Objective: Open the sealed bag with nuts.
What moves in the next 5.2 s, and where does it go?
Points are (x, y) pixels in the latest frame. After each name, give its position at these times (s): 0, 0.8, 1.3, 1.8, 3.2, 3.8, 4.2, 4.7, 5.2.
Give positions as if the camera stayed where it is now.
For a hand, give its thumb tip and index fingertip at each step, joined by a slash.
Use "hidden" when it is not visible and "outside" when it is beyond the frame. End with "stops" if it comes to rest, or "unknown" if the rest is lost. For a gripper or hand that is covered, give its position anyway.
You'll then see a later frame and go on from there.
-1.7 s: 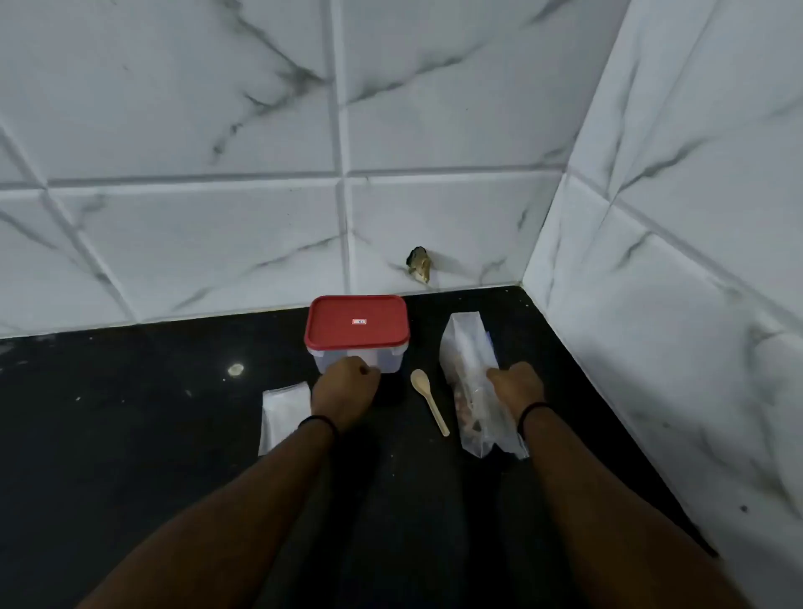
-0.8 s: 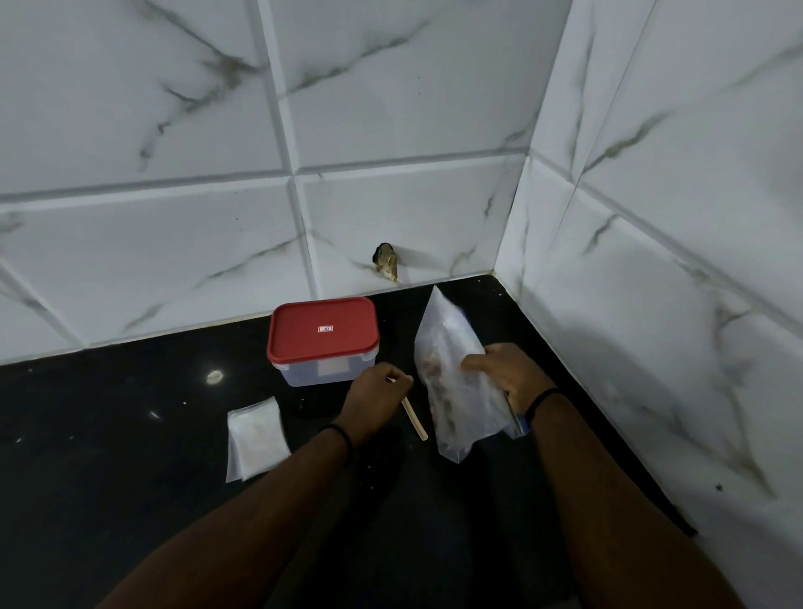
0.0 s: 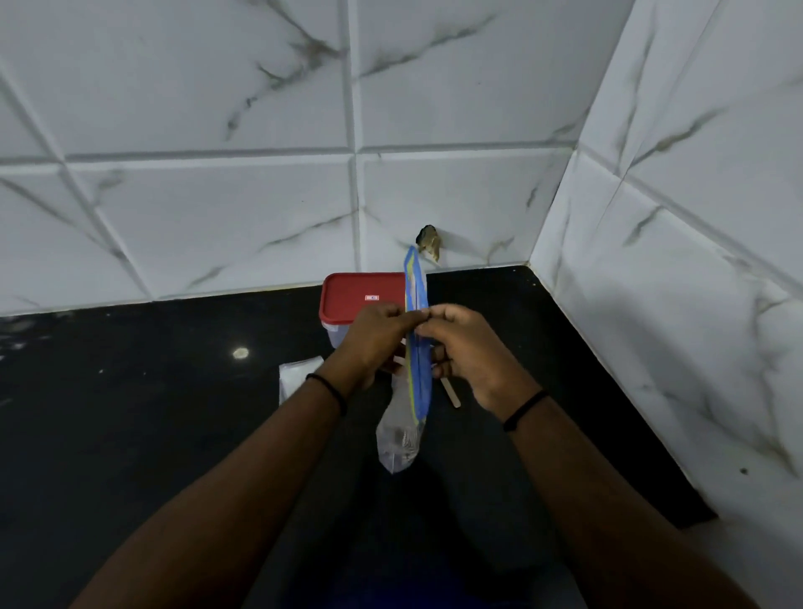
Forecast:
blue-rimmed zip bag of nuts: (409, 383) (409, 373) (405, 379) (403, 375) (387, 384) (385, 371) (379, 361) (398, 353) (404, 366)
left hand: (427, 307)/(423, 327) (339, 318)/(349, 312) (389, 348)/(386, 361) (349, 338)/(359, 325) (337, 308)/(335, 326) (349, 294)/(306, 314) (327, 330)/(332, 330) (349, 337)/(357, 330) (335, 328)/(328, 322)
right hand: (420, 328)/(411, 322) (479, 325)/(467, 311) (416, 349)/(421, 360) (444, 335)/(434, 326) (434, 308)/(442, 322) (428, 280)/(451, 310) (432, 299)/(430, 307) (448, 307)/(441, 310) (477, 331)/(472, 337)

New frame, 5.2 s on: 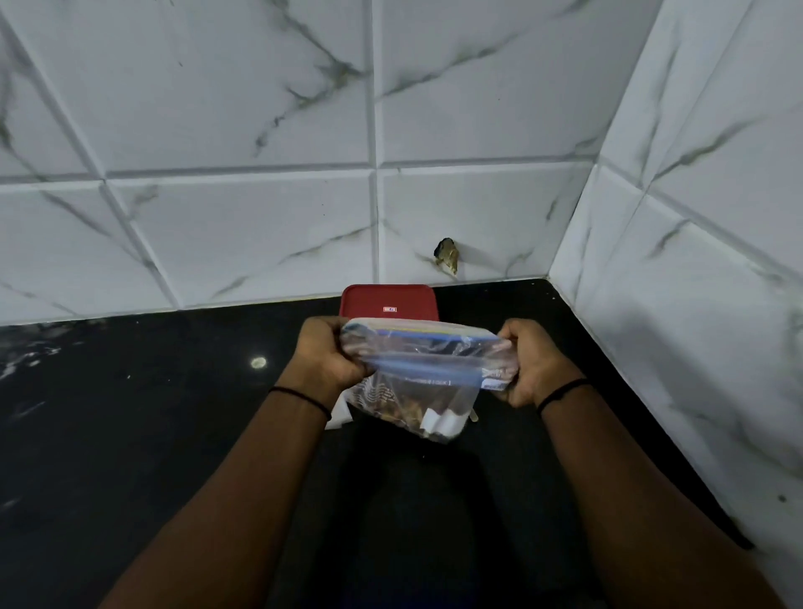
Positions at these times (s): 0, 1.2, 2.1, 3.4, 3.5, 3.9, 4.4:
blue-rimmed zip bag of nuts: (422, 378) (432, 398) (448, 395) (432, 402) (437, 408) (420, 404) (422, 389)
left hand: (353, 339)/(347, 333) (395, 352)/(382, 361) (440, 349)/(432, 360) (417, 315)/(415, 339) (426, 312)/(421, 334) (393, 351)/(353, 358) (385, 386)/(389, 381)
right hand: (495, 344)/(490, 349) (425, 328)/(429, 334) (441, 344)/(452, 331) (495, 386)/(501, 404) (486, 364)/(491, 377) (434, 372)/(448, 370) (451, 343)/(452, 346)

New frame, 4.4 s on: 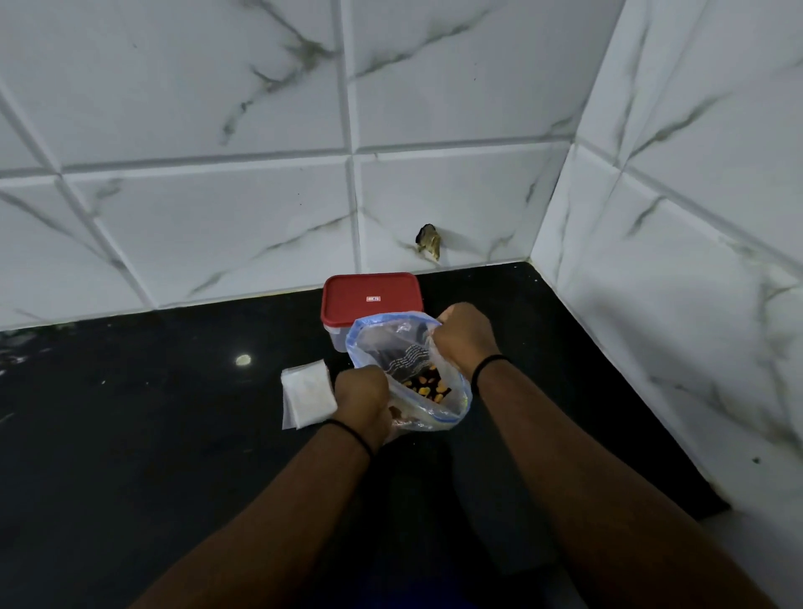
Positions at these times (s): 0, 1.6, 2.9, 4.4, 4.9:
left hand: (372, 377)/(376, 371) (365, 335)/(326, 356) (354, 347)/(359, 339) (388, 357)/(383, 376) (387, 355)/(392, 353)
right hand: (436, 330)/(438, 332) (409, 324)/(425, 340) (462, 335)/(449, 344) (408, 346)/(412, 351) (433, 346)/(437, 345)

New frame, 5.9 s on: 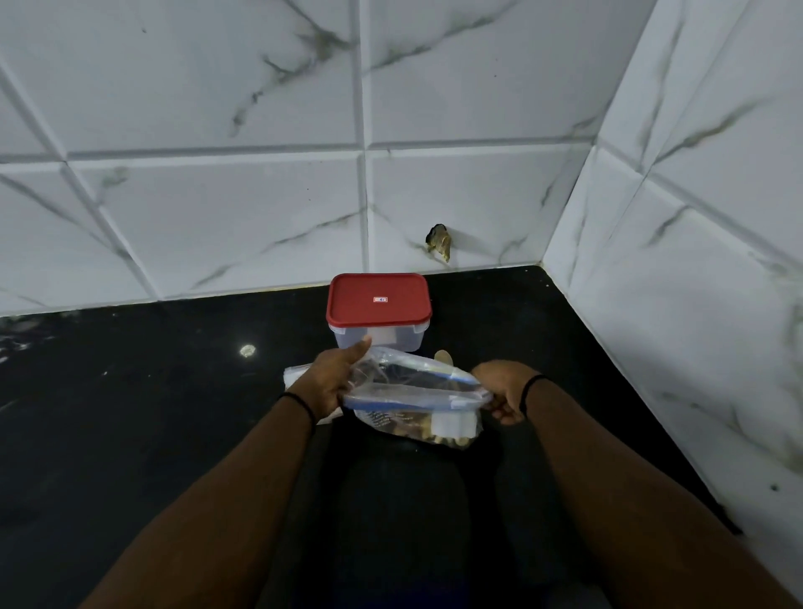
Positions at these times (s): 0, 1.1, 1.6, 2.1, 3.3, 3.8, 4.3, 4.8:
blue-rimmed zip bag of nuts: (418, 397) (439, 397) (428, 398) (419, 396) (427, 392) (424, 393) (422, 389) (426, 402)
left hand: (378, 339)/(376, 361) (422, 381)/(422, 398) (398, 368)/(412, 367) (366, 364)/(359, 367) (389, 391)/(395, 397) (367, 377)/(373, 385) (351, 361)/(362, 369) (369, 346)/(367, 358)
right hand: (472, 377)/(477, 401) (439, 339)/(452, 350) (458, 355)/(455, 361) (474, 370)/(465, 380) (427, 346)/(434, 347) (459, 345)/(460, 350) (469, 356)/(473, 359) (484, 379)/(487, 386)

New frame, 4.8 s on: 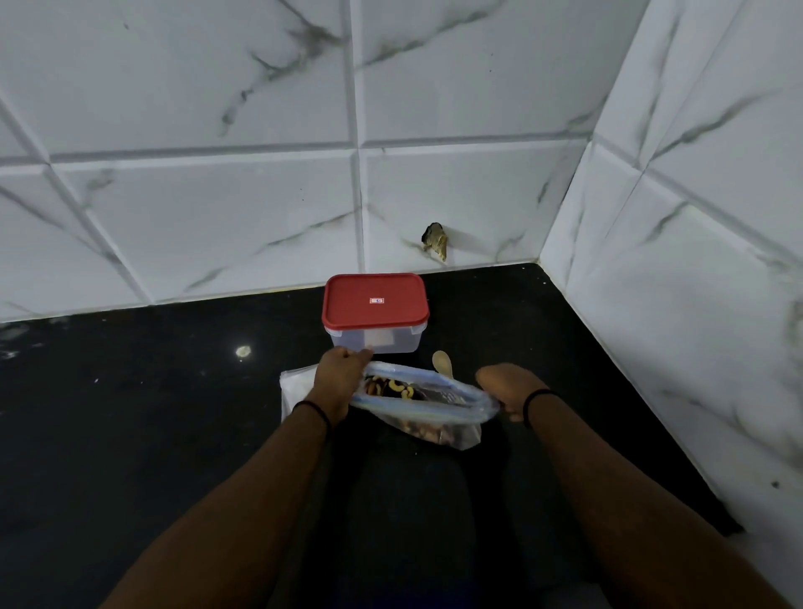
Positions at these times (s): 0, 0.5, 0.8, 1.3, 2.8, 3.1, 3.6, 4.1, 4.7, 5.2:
blue-rimmed zip bag of nuts: (425, 404) (416, 403) (410, 400) (423, 402) (418, 406) (417, 405) (412, 394) (415, 393) (420, 393) (432, 407)
left hand: (366, 348)/(364, 361) (346, 362)/(325, 382) (410, 389)/(407, 394) (380, 394)/(379, 396) (382, 344)/(352, 364) (391, 418)/(373, 416) (371, 370)/(370, 385) (350, 373)/(363, 372) (369, 355)/(369, 360) (377, 344)/(353, 358)
right hand: (483, 380)/(486, 386) (414, 357)/(423, 355) (418, 353)/(426, 355) (453, 352)/(444, 370) (442, 362)/(447, 368) (440, 363)/(445, 368) (443, 360)/(446, 368) (465, 367)/(459, 372) (472, 378)/(468, 393) (470, 389)/(476, 400)

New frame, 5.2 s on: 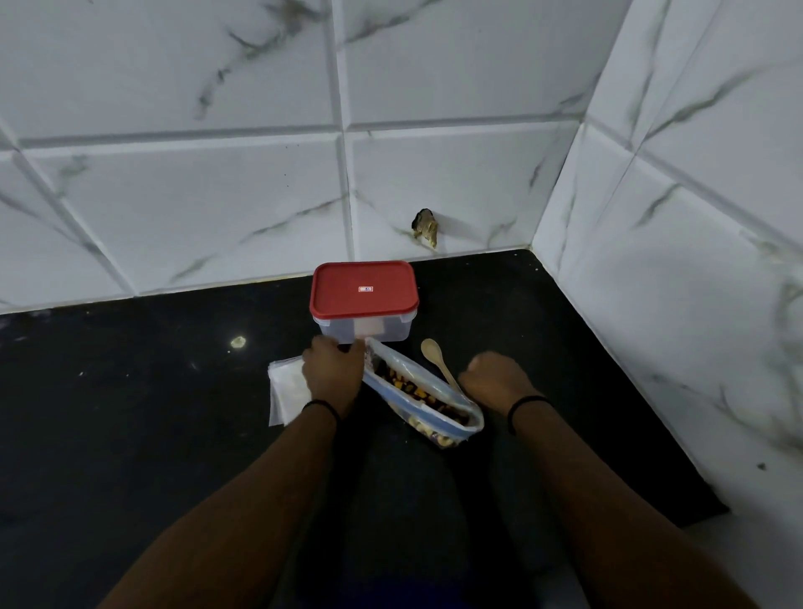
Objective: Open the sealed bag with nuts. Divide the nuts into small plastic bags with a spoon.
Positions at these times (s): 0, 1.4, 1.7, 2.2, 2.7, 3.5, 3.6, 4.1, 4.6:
blue-rimmed zip bag of nuts: (422, 396) (506, 397) (520, 390) (487, 389) (494, 383) stops
small wooden spoon: (442, 365) (442, 365) (442, 365) (442, 365) (408, 366) (362, 368) (361, 369) (345, 405) (369, 409)
small clear plastic bag: (289, 389) (289, 389) (289, 389) (289, 389) (289, 389) (289, 389) (289, 389) (313, 409) (342, 416)
left hand: (365, 334)/(342, 348) (487, 373)/(484, 376) (503, 367)/(496, 372) (467, 352)/(462, 367) (354, 354)/(359, 364) (302, 383)/(276, 380) (308, 378)/(272, 370) (309, 383)/(277, 368) (324, 380)/(313, 374)
right hand: (460, 377)/(466, 388) (524, 385)/(527, 380) (539, 378)/(545, 379) (499, 373)/(505, 374) (430, 346)/(427, 347) (376, 378)/(377, 364) (372, 379)/(373, 370) (333, 391)/(355, 391) (354, 390)/(359, 392)

